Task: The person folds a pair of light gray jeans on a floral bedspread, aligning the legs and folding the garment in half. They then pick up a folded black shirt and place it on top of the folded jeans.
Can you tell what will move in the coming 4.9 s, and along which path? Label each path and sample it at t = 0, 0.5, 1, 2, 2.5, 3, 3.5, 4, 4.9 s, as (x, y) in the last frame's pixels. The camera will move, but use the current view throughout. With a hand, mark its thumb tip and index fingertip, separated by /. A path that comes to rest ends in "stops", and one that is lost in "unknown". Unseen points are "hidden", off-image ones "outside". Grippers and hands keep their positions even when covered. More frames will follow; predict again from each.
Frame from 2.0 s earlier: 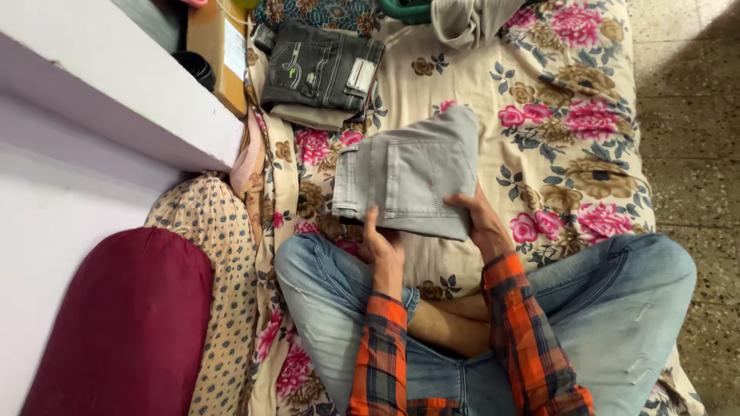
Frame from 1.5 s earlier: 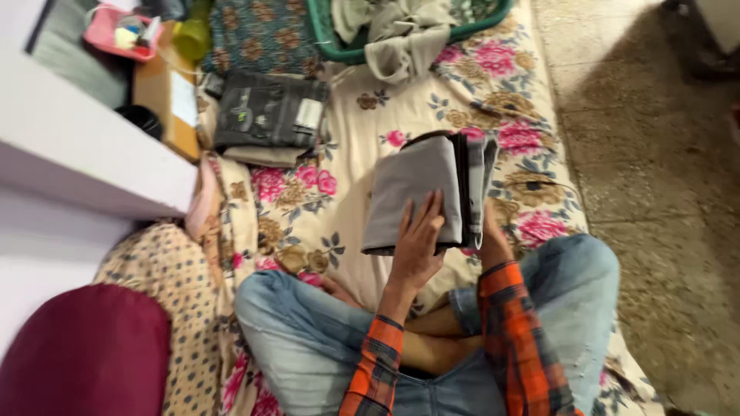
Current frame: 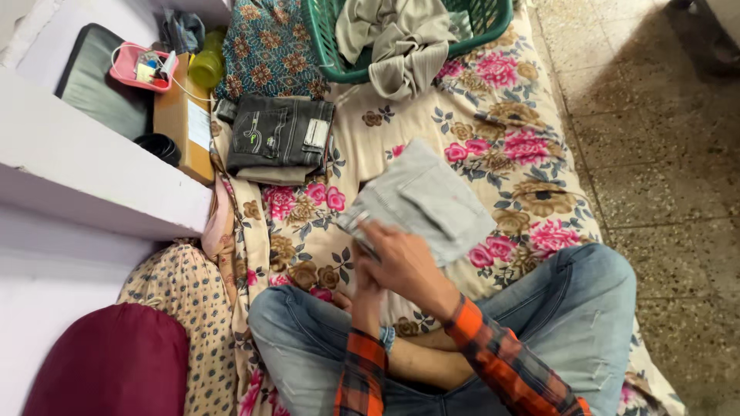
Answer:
light gray jeans: (425, 202) (405, 207) (405, 218) (405, 215) (398, 216) (393, 190) (398, 167) (402, 204) (384, 215)
black garment: hidden (399, 278) (398, 280) (395, 282) hidden hidden hidden (378, 152) (350, 161)
left hand: (359, 238)/(371, 224) (374, 242)/(348, 238) (351, 243)/(350, 237) (365, 253)/(363, 245) (379, 246)/(373, 234) (387, 206)/(368, 187) (307, 238)/(285, 224) (354, 236)/(361, 231) (335, 240)/(333, 241)
right hand: (366, 258)/(362, 223) (391, 239)/(391, 221) (392, 286)/(363, 243) (404, 271)/(409, 258) (471, 215)/(471, 211) (469, 227)/(430, 229) (477, 191)/(442, 212) (435, 226)/(433, 226) (344, 165)/(342, 159)

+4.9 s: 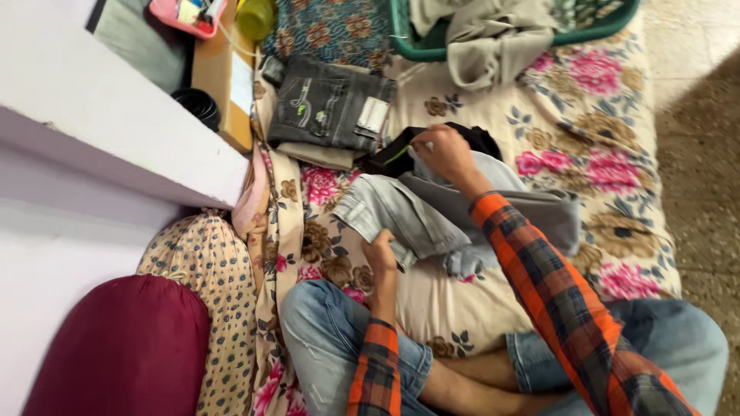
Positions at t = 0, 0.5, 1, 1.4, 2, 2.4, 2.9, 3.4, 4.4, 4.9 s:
light gray jeans: (445, 214) (452, 198) (470, 192) (499, 183) (490, 207) (476, 223) (468, 207) (475, 207) (609, 206) (496, 236)
black garment: (422, 146) (408, 108) (420, 25) (464, 26) stops
left hand: (386, 230)/(382, 230) (383, 224)/(380, 225) (391, 221)/(366, 210) (410, 216)/(386, 195) (371, 210)/(349, 196) (335, 223)/(319, 217) (370, 233)/(373, 231) (365, 212)/(364, 206) (260, 241)/(271, 184) (299, 213)/(306, 197)
right hand: (417, 150)/(416, 143) (430, 95)/(432, 78) (509, 6)/outside (449, 181)/(448, 169) (623, 195)/(611, 193) (616, 251)/(616, 242) (621, 235)/(604, 239) (548, 251)/(510, 253) outside (675, 240)/(670, 219)

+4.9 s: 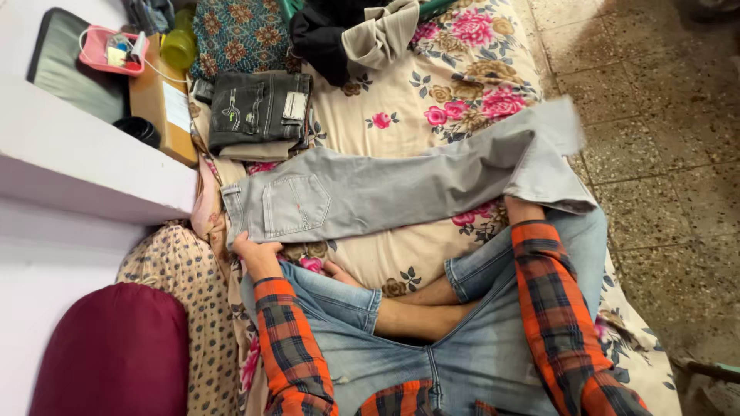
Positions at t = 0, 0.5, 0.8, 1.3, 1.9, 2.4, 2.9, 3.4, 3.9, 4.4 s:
light gray jeans: (405, 187) (404, 196) (406, 198) (404, 203) (403, 200) (386, 197) (388, 194) (398, 182) (403, 188) (403, 198)
left hand: (240, 215)/(246, 202) (241, 231)/(240, 233) (288, 207)/(276, 195) (380, 248)/(394, 207) (365, 238)/(383, 203) (311, 248)/(312, 200) (340, 243)/(343, 200) (426, 220)/(426, 210) (423, 222)/(430, 213) (434, 238)/(436, 236)
right hand: (534, 148)/(532, 135) (541, 168)/(575, 177) (507, 156)/(543, 139) (446, 172)/(447, 168) (447, 172)/(448, 158) (421, 220)/(397, 203) (437, 210)/(415, 196) (462, 209)/(454, 200) (462, 214)/(461, 212) (463, 229)/(462, 228)

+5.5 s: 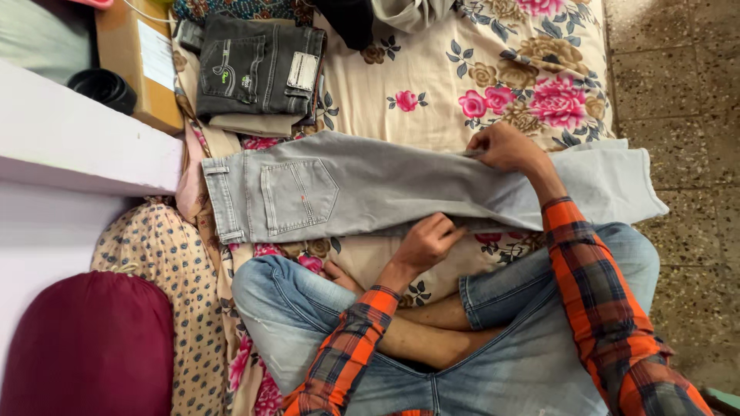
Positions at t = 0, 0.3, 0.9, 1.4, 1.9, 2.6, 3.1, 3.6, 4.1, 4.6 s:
light gray jeans: (422, 183) (424, 184) (426, 185) (438, 188) (435, 181) (439, 180) stops
left hand: (452, 237)/(460, 231) (455, 236)/(461, 230) (455, 237)/(463, 232) (460, 240)/(470, 229) (506, 231)/(513, 219) (510, 225)/(511, 212) (532, 231)/(537, 216) (569, 223)/(573, 210) (569, 212)/(569, 201) (580, 216)/(576, 202)
right hand: (481, 161)/(472, 154) (473, 164)/(473, 159) (484, 163)/(477, 157) (495, 161)/(500, 152) (542, 151)/(544, 144) (529, 157)/(537, 150) (573, 145)/(573, 139) (564, 166)/(565, 158) (582, 147)/(574, 139) (608, 146)/(593, 143)

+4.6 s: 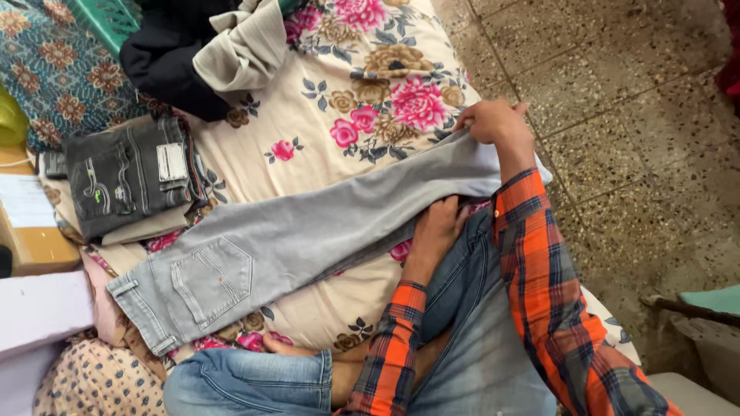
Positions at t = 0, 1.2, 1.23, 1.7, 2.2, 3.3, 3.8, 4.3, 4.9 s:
light gray jeans: (338, 222) (362, 200) (363, 200) (336, 200) (297, 243) (256, 306) (266, 303) (329, 229) (338, 220)
left hand: (467, 207)/(460, 195) (506, 108)/(499, 87) (510, 107)/(503, 79) (309, 170)/(294, 172) (272, 242)/(264, 235) (371, 299)/(353, 295) (425, 261)/(403, 249) (416, 228)/(411, 213) (415, 240)/(405, 236)
right hand: (473, 128)/(460, 129) (552, 135)/(574, 129) (558, 131)/(585, 125) (512, 151)/(547, 139) (357, 208)/(351, 192) (362, 240)/(377, 220) (408, 252)/(418, 190) (543, 121)/(546, 95) (551, 130)/(550, 100)

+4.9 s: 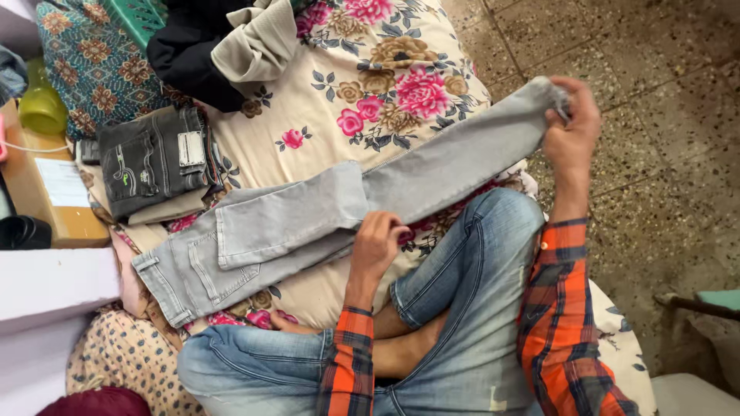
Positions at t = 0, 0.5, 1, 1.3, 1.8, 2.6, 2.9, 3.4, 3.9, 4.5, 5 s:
light gray jeans: (335, 208) (339, 213) (337, 212) (327, 217) (323, 215) (270, 232) (250, 239) (223, 242) (281, 230) (297, 233) (289, 229)
left hand: (410, 229)/(401, 225) (457, 193)/(457, 164) (465, 190)/(465, 157) (417, 223)/(421, 214) (204, 273)/(216, 280) (164, 308)/(171, 313) (134, 307)/(140, 305) (148, 280)/(134, 272) (206, 263)/(199, 249) (219, 264)/(221, 259) (226, 266)/(227, 260)
right hand: (550, 121)/(549, 91) (538, 134)/(540, 109) (529, 126)/(529, 112) (419, 174)/(407, 163) (280, 282)/(270, 277) (195, 320)/(169, 304) (183, 306)/(161, 296) (181, 192)/(187, 192) (275, 194)/(273, 190) (234, 267)/(217, 259) (245, 264)/(236, 267)

